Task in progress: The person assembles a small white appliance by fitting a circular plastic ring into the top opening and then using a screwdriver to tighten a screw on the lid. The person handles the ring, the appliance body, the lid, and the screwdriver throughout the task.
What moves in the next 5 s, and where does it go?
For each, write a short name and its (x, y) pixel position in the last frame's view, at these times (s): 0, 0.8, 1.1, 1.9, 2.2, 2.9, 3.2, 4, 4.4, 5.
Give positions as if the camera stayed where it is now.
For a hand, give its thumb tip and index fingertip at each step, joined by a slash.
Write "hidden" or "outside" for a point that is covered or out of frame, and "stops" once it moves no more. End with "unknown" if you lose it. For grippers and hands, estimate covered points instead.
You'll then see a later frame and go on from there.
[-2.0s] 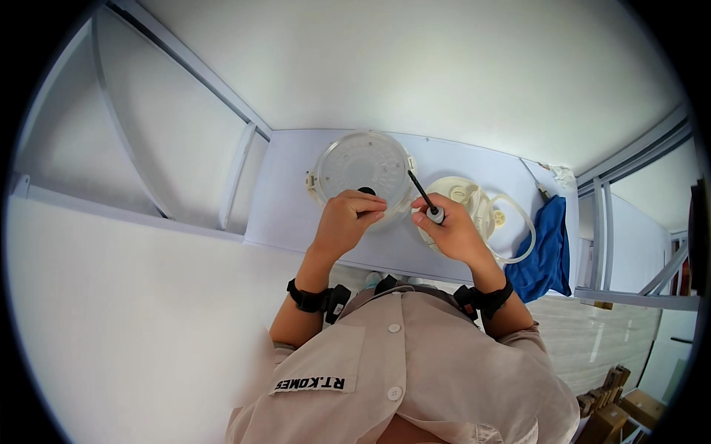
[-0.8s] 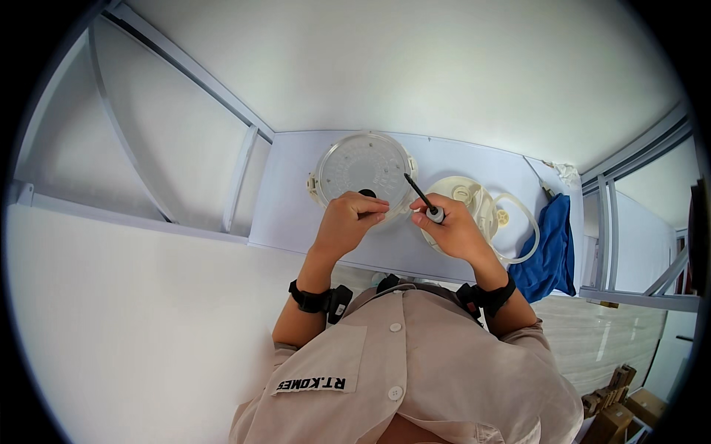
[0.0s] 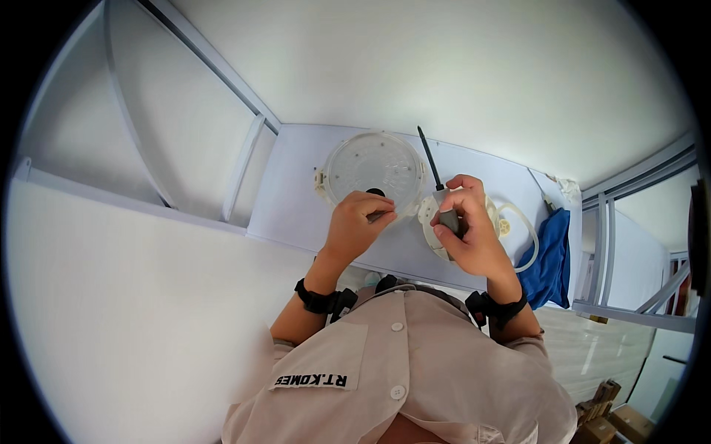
gray-handled screwdriver: (442, 198) (448, 193) (441, 186) (435, 180) (434, 178) (427, 183) (421, 185) (411, 189) (406, 183) (405, 186)
right hand: (441, 227)/(440, 203) (439, 209)/(434, 175) (433, 194)/(437, 164) (424, 188)/(427, 161) (421, 187)/(425, 161) (403, 200)/(419, 168) (385, 199)/(415, 160) (411, 199)/(403, 136) (402, 196)/(400, 140) (406, 201)/(409, 154)

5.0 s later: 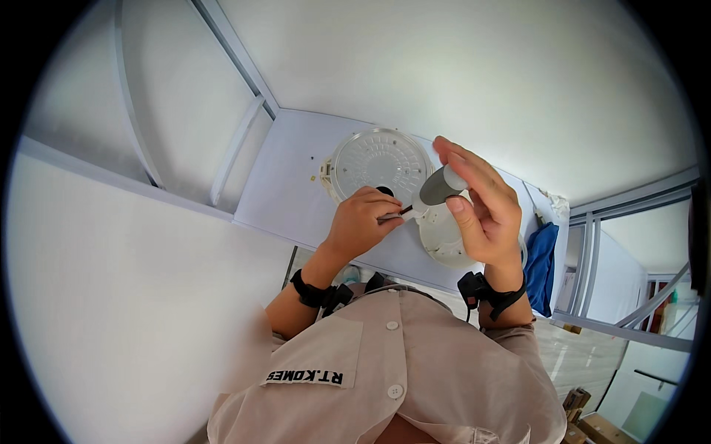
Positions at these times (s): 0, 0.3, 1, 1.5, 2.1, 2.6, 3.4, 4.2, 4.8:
left hand: (400, 221)/(397, 211) (400, 221)/(397, 212) (400, 222)/(401, 212) (401, 222)/(402, 211) (401, 222)/(401, 212) (401, 221)/(400, 211) (400, 221)/(400, 212) (391, 212)/(388, 199) (343, 173)/(339, 163)
right hand: (431, 206)/(444, 160) (434, 207)/(444, 168) (437, 212)/(448, 174) (445, 201)/(458, 161) (428, 215)/(445, 167) (437, 208)/(449, 162) (438, 203)/(444, 157) (421, 212)/(437, 157) (443, 207)/(476, 147)

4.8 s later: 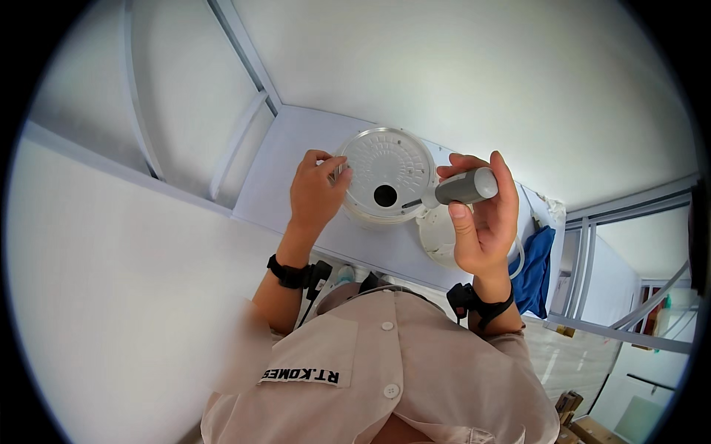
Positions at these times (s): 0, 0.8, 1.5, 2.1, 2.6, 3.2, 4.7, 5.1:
gray-handled screwdriver: (452, 191) (450, 189) (437, 188) (405, 184) (396, 170) (389, 170) (383, 173) (396, 175)
left hand: (346, 171)/(342, 161) (361, 209)/(365, 191) (363, 215)/(370, 193) (357, 210)/(359, 190) stops
right hand: (452, 206)/(486, 148) (460, 203)/(511, 158) (445, 202)/(491, 152) (418, 198)/(433, 148) (406, 178)/(421, 125) (394, 181)/(406, 125) (389, 190)/(399, 135) (387, 180)/(420, 131)

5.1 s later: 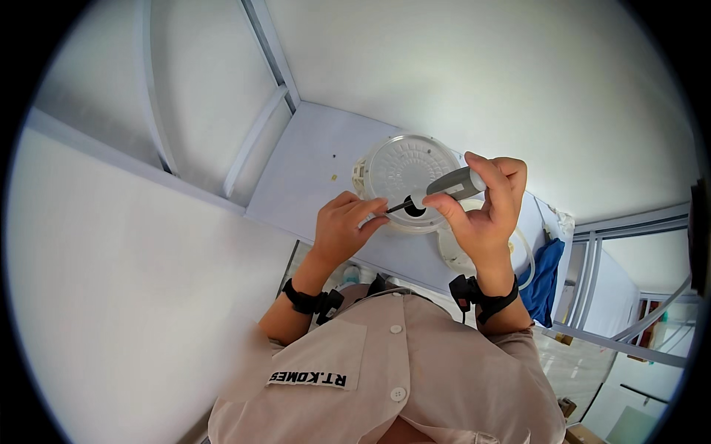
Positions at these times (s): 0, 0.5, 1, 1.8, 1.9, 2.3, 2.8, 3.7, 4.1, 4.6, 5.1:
gray-handled screwdriver: (439, 191) (432, 194) (430, 198) (421, 204) (424, 202) (422, 208) (423, 205) (421, 200) (412, 201) (417, 193) (432, 191)
right hand: (428, 194)/(468, 150) (438, 201)/(453, 161) (441, 207)/(454, 165) (421, 225)/(445, 177) (422, 218)/(449, 175) (429, 221)/(442, 188) (430, 214)/(453, 178) (418, 210)/(457, 170) (420, 216)/(442, 170) (425, 203)/(455, 153) (434, 195)/(472, 153)

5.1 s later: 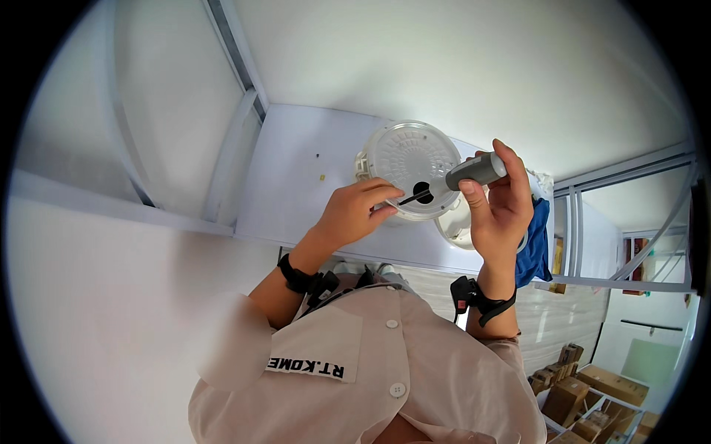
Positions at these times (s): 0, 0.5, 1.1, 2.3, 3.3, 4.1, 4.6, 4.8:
gray-handled screwdriver: (457, 179) (457, 180) (465, 177) (454, 226) (447, 206) (448, 215) (482, 230) (486, 231)
small white appliance with round metal lid: (414, 169) (414, 169) (414, 169) (414, 172) (395, 170) stops
left hand: (394, 211)/(400, 193) (394, 209)/(398, 200) (397, 204)/(398, 199) (368, 158)/(361, 138) (368, 214)/(352, 177) (367, 176)/(365, 169) (382, 210)/(388, 206) (381, 212)/(387, 208)
right hand: (457, 182)/(490, 139) (459, 182)/(494, 144) (471, 174)/(503, 140) (436, 218)/(445, 206) (430, 193)/(443, 174) (431, 206)/(442, 188) (470, 212)/(474, 195) (475, 215)/(479, 198)

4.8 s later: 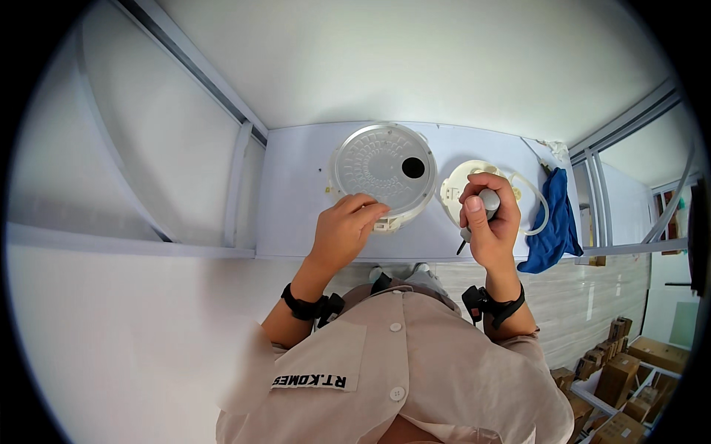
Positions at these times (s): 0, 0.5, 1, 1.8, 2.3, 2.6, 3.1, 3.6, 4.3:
gray-handled screwdriver: (480, 214) (480, 218) (477, 219) (443, 200) (441, 193) (438, 189) (431, 192) (410, 186) (404, 196)
right hand: (463, 199)/(467, 181) (461, 203)/(465, 186) (458, 205)/(462, 187) (449, 212)/(472, 163) (447, 201)/(470, 153) (444, 197)/(464, 150) (426, 207)/(452, 154) (400, 222)/(413, 147) (406, 218)/(396, 177)

